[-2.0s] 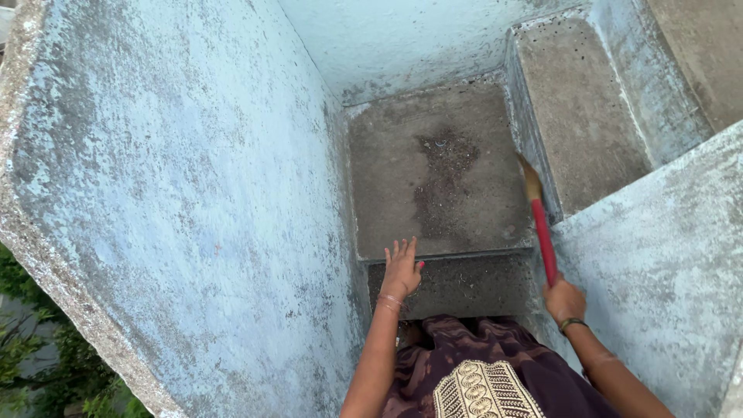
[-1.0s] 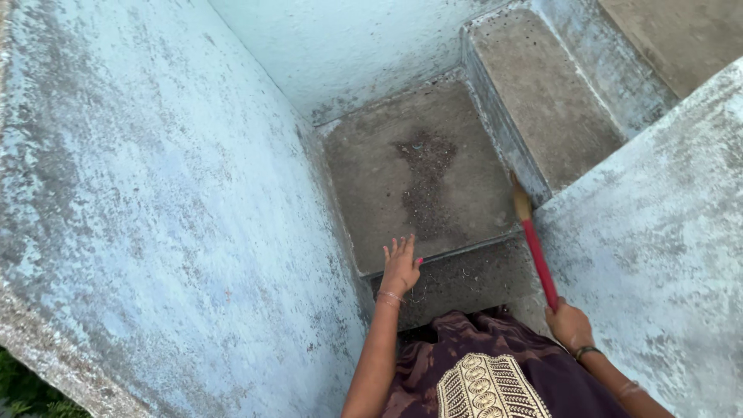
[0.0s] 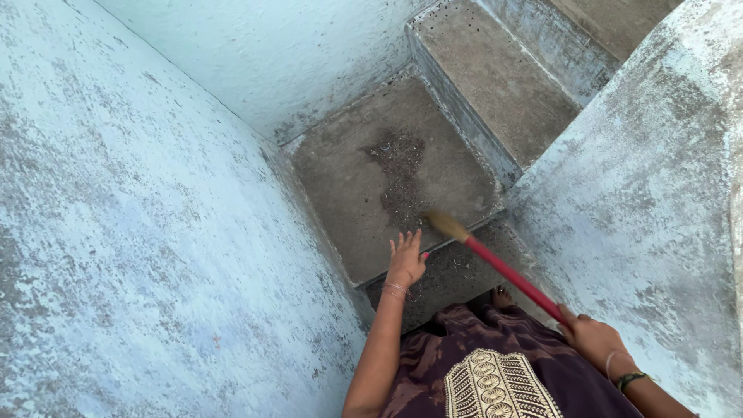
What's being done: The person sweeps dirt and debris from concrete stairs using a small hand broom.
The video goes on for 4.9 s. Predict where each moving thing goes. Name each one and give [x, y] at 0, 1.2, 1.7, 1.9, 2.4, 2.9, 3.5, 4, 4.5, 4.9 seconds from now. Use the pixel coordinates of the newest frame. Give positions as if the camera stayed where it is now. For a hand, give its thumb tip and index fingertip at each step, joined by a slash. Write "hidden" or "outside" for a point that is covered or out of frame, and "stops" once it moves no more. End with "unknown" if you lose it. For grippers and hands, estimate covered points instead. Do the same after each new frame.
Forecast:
red-handled hand broom: [497, 264] [502, 298] [516, 257] [509, 291] [500, 191] [489, 198] [494, 125] [465, 110] [442, 118] [458, 145]
left hand: [424, 255]/[417, 229] [437, 241]/[426, 217] [434, 242]/[422, 219] [432, 243]/[419, 221] [426, 244]/[412, 222] [422, 246]/[406, 224] [428, 259]/[411, 238] [428, 255]/[410, 235] unknown
right hand: [560, 327]/[561, 304] [612, 335]/[588, 314] [593, 299]/[573, 284] [617, 304]/[579, 291] [562, 221]/[551, 208] [571, 224]/[562, 209] [514, 172]/[519, 156] [500, 152]/[504, 136] [501, 140]/[492, 124] [504, 164]/[498, 156]

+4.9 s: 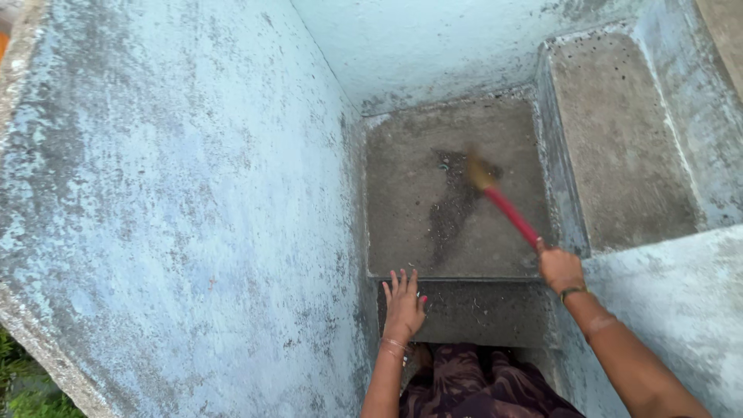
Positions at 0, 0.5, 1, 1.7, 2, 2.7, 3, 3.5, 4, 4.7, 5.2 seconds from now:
red-handled hand broom: [503, 204] [520, 222] [523, 242] [471, 288] [512, 269] [517, 277] [479, 262] [468, 292] [454, 315] [472, 310] [513, 199]
left hand: [423, 299]/[412, 271] [436, 298]/[425, 268] [430, 292]/[422, 261] [397, 288]/[390, 259] [388, 285]/[383, 257] [388, 288]/[385, 261] [386, 288]/[384, 261] [389, 284]/[387, 257] [396, 285]/[395, 258] [402, 279]/[388, 252] [425, 287]/[408, 258]
right hand: [539, 246]/[538, 235] [550, 279]/[550, 263] [551, 290]/[552, 282] [529, 349]/[517, 320] [558, 357]/[565, 337] [511, 334]/[525, 328] [500, 339]/[514, 321] [507, 376]/[520, 354] [495, 404]/[504, 385] [541, 396]/[542, 376] [544, 251]/[552, 243]

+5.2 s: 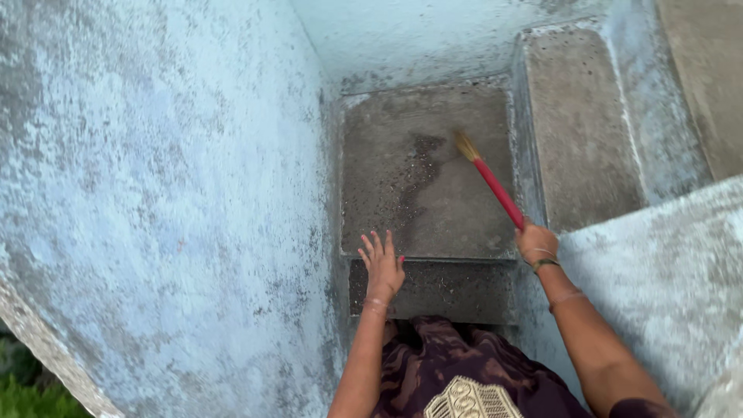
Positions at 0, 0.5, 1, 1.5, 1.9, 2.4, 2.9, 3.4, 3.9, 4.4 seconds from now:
red-handled hand broom: [489, 179] [483, 162] [492, 115] [493, 110] [514, 104] [499, 117] [490, 118] [428, 180] [460, 163] [495, 156]
left hand: [402, 259]/[386, 231] [413, 271]/[394, 246] [422, 264]/[404, 241] [412, 264]/[394, 245] [410, 265]/[391, 245] [410, 266]/[393, 245] [405, 270]/[386, 251] [402, 272]/[383, 252] [397, 270]/[378, 250] [399, 276]/[378, 256]
right hand: [515, 228]/[522, 222] [513, 205]/[519, 191] [518, 148]/[521, 138] [506, 147]/[512, 135] [514, 147]/[530, 131] [514, 163]/[521, 146] [522, 166]/[532, 161] [490, 203]/[483, 186] [497, 203]/[499, 187] [513, 199]/[523, 190]

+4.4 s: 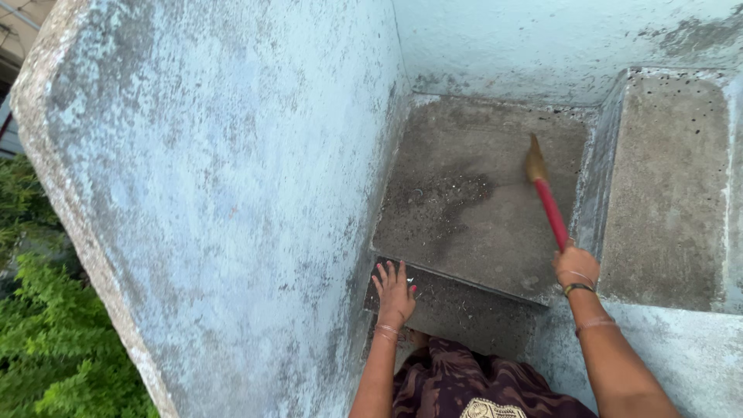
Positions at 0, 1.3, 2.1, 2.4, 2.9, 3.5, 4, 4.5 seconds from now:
red-handled hand broom: [547, 199] [557, 243] [505, 253] [468, 265] [470, 266] [534, 250] [530, 240] [445, 327]
right hand: [552, 248]/[565, 241] [551, 294]/[563, 297] [509, 311]/[520, 306] [516, 346]/[523, 323] [507, 326]/[512, 309] [546, 304]/[558, 307] [551, 313]/[565, 299] [500, 394]/[506, 364]

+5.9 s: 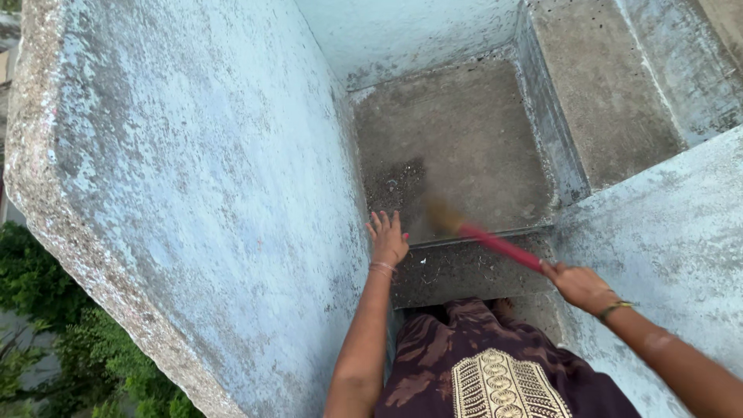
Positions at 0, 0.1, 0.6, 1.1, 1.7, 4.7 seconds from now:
red-handled hand broom: [489, 240] [482, 277] [530, 215] [538, 213] [508, 244] [500, 63]
left hand: [406, 236]/[393, 211] [404, 237]/[391, 212] [407, 240]/[393, 216] [410, 242]/[397, 218] [417, 240]/[404, 215] [113, 4]/[112, 25]
right hand: [557, 275]/[544, 262] [575, 290]/[549, 278] [582, 252]/[593, 258] [602, 275]/[600, 262] [587, 312]/[580, 281] [500, 104]/[511, 104]

